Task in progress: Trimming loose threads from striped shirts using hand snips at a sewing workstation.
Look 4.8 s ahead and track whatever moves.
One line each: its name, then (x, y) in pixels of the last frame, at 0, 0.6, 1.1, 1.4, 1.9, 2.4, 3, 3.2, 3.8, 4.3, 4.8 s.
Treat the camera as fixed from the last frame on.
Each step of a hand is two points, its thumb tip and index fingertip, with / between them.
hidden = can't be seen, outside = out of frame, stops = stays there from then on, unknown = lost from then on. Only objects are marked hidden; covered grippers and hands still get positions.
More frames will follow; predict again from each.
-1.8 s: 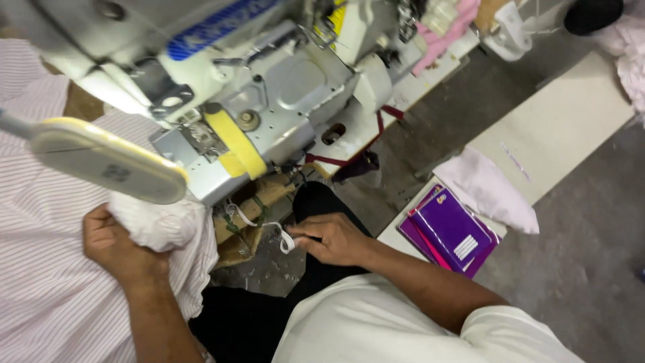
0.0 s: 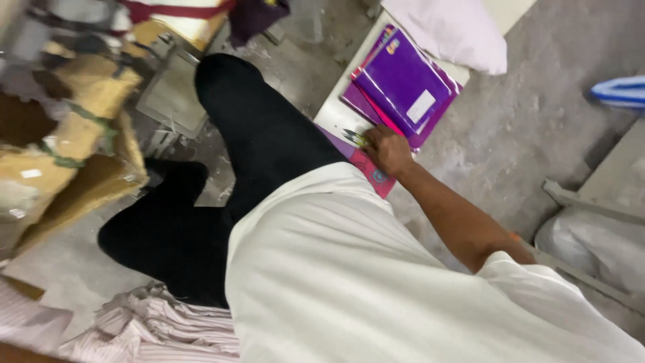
pink-striped white shirt: (25, 318) outside outside outside outside outside outside outside outside outside outside
yellow and black thread snips: (360, 141) (278, 126) outside outside outside outside outside outside outside outside outside
left hand: (27, 145)/(22, 142) outside outside outside outside outside outside outside outside outside outside
right hand: (364, 149)/(365, 137) (273, 133)/(270, 123) outside outside outside outside outside outside outside outside outside

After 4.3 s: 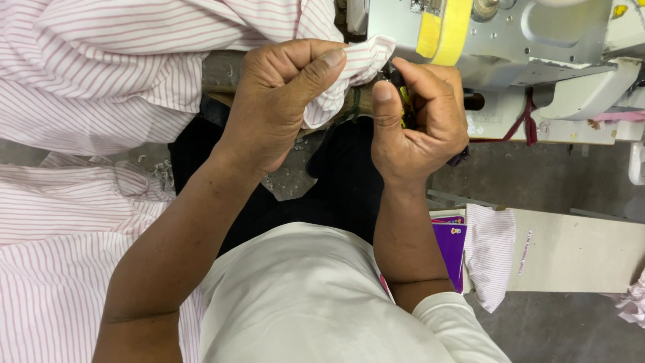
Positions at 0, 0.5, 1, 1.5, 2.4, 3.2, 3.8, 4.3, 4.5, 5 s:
pink-striped white shirt: (141, 58) (146, 57) (150, 57) (147, 57) (153, 53) outside outside (139, 7) (137, 10) (128, 13)
yellow and black thread snips: (401, 95) (393, 97) (392, 96) (391, 97) (393, 107) (446, 69) (436, 58) (432, 55) (434, 55) (430, 51)
left hand: (342, 56)/(361, 68) (347, 62)/(369, 54) (345, 62)/(364, 73) (348, 69)/(359, 73) (356, 61)/(347, 81) outside/(406, 4) outside/(400, 26) outside/(400, 26) outside/(397, 28) outside/(399, 29)
right hand: (385, 84)/(398, 65) (369, 86)/(392, 69) (368, 85)/(391, 68) (364, 83)/(387, 66) (345, 90)/(415, 36) (419, 51)/(447, 17) (406, 32)/(439, 9) (404, 33)/(437, 11) (403, 33)/(438, 12) (400, 29)/(434, 6)

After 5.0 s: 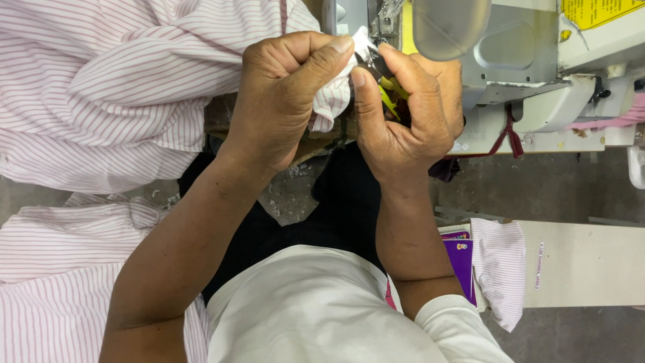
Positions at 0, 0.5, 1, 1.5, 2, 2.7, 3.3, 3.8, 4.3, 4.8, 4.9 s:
yellow and black thread snips: (387, 87) (389, 90) (388, 89) (386, 88) (385, 92) (384, 93) (383, 93) (381, 92) (387, 98) (370, 142) (399, 133)
left hand: (350, 42)/(358, 71) (351, 39)/(352, 74) (349, 41)/(352, 73) (349, 41)/(352, 75) (348, 43)/(346, 80) (347, 43)/(348, 78) (347, 43)/(348, 77) (346, 43)/(344, 81) (352, 51)/(364, 75) (339, 56)/(336, 88) (339, 61)/(341, 86)
right hand: (360, 71)/(385, 51) (361, 74)/(387, 56) (360, 72)/(385, 55) (358, 70)/(384, 54) (356, 79)/(382, 60) (356, 77)/(381, 58) (355, 77)/(380, 57) (353, 71)/(378, 53) (357, 70)/(362, 72) (346, 131)/(347, 127) (378, 121)/(372, 119)

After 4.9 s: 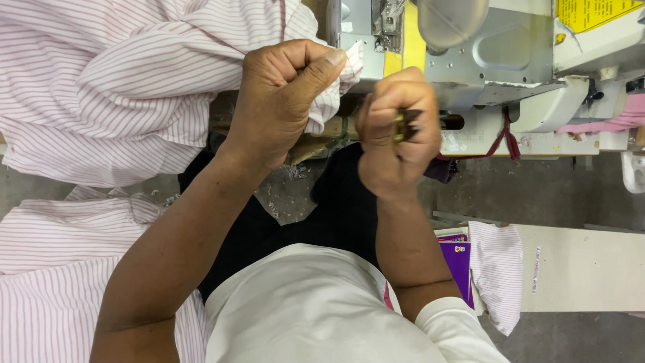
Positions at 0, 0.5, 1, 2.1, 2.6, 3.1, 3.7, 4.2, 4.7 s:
pink-striped white shirt: (143, 77) (125, 71) (146, 73) (152, 90) (146, 93) (145, 95) (162, 93) (159, 94) (155, 93)
yellow and black thread snips: (401, 125) (375, 116) (344, 145) (371, 114) (372, 117) (365, 119) (373, 121) (377, 138) (454, 112)
left hand: (344, 56)/(344, 81) (300, 42)/(306, 56) (332, 80)/(332, 22) (327, 99)/(345, 49) (323, 105)/(335, 47) (323, 111)/(342, 61) (323, 116)/(344, 65) (324, 120)/(347, 66) (314, 133)/(346, 84)
right hand: (381, 111)/(374, 112) (336, 95)/(334, 110) (318, 114)/(322, 105) (343, 106)/(355, 87) (347, 110)/(360, 90) (333, 113)/(351, 96) (346, 116)/(359, 98) (338, 128)/(356, 97) (431, 89)/(420, 99)

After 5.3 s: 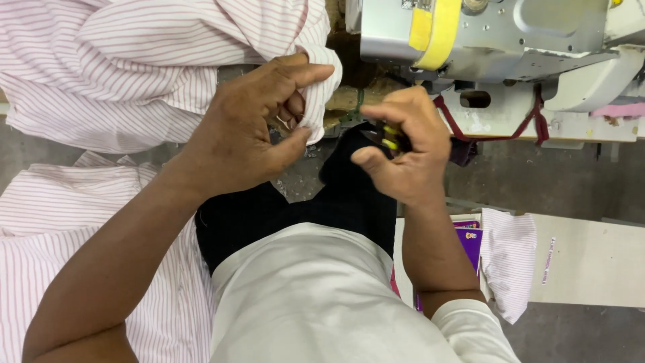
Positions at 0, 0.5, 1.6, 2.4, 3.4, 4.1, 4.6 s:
pink-striped white shirt: (151, 55) (150, 58) (149, 60) (163, 47) (151, 33) (150, 37) (149, 39)
yellow and black thread snips: (386, 138) (366, 120) (354, 145) (376, 118) (412, 73) (412, 78) (405, 84)
left hand: (306, 130)/(328, 69) (318, 125)/(324, 59) (322, 136)/(337, 65) (322, 95)/(345, 21) (342, 61)/(347, 69) (300, 75)/(303, 72) (346, 83)/(333, 86)
right hand: (357, 157)/(365, 113) (343, 117)/(350, 91) (326, 138)/(332, 105) (340, 113)/(351, 81) (379, 71)/(371, 80) (379, 72)/(369, 85) (374, 78)/(366, 94)

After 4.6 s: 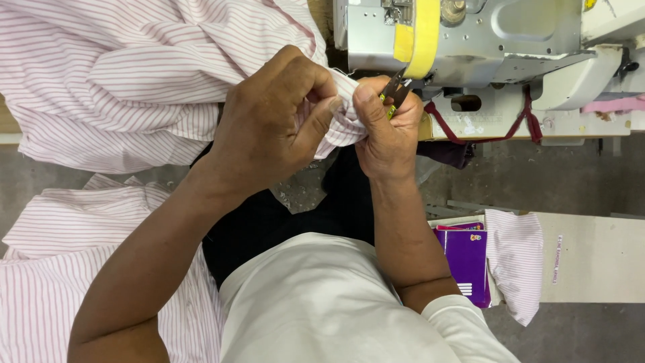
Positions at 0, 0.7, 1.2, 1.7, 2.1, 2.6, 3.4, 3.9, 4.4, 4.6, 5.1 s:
pink-striped white shirt: (153, 69) (155, 74) (143, 67) (155, 74) (158, 72) (162, 77) (157, 87) (157, 81) (169, 42) (168, 44) (167, 37)
yellow and black thread snips: (393, 94) (370, 121) (410, 98) (401, 115) (341, 172) (364, 143) (433, 121) (363, 148) (461, 88) (511, 44) (476, 48)
left hand: (336, 96)/(324, 100) (320, 115)/(315, 123) (255, 73)/(246, 78) (302, 80)/(304, 85) (332, 114)/(308, 48) (324, 126)/(330, 73) (326, 133)/(345, 86) (345, 121)/(310, 50) (379, 43)/(389, 6) (370, 49)/(383, 21) (369, 52)/outside
right hand: (364, 90)/(357, 105) (341, 112)/(327, 116) (381, 97)/(375, 102) (361, 109)/(359, 109) (328, 128)/(327, 130) (330, 124)/(338, 110) (394, 110)/(390, 110) (330, 158)/(347, 104) (436, 53)/(436, 54) (491, 8)/(491, 16) (437, 49)/outside

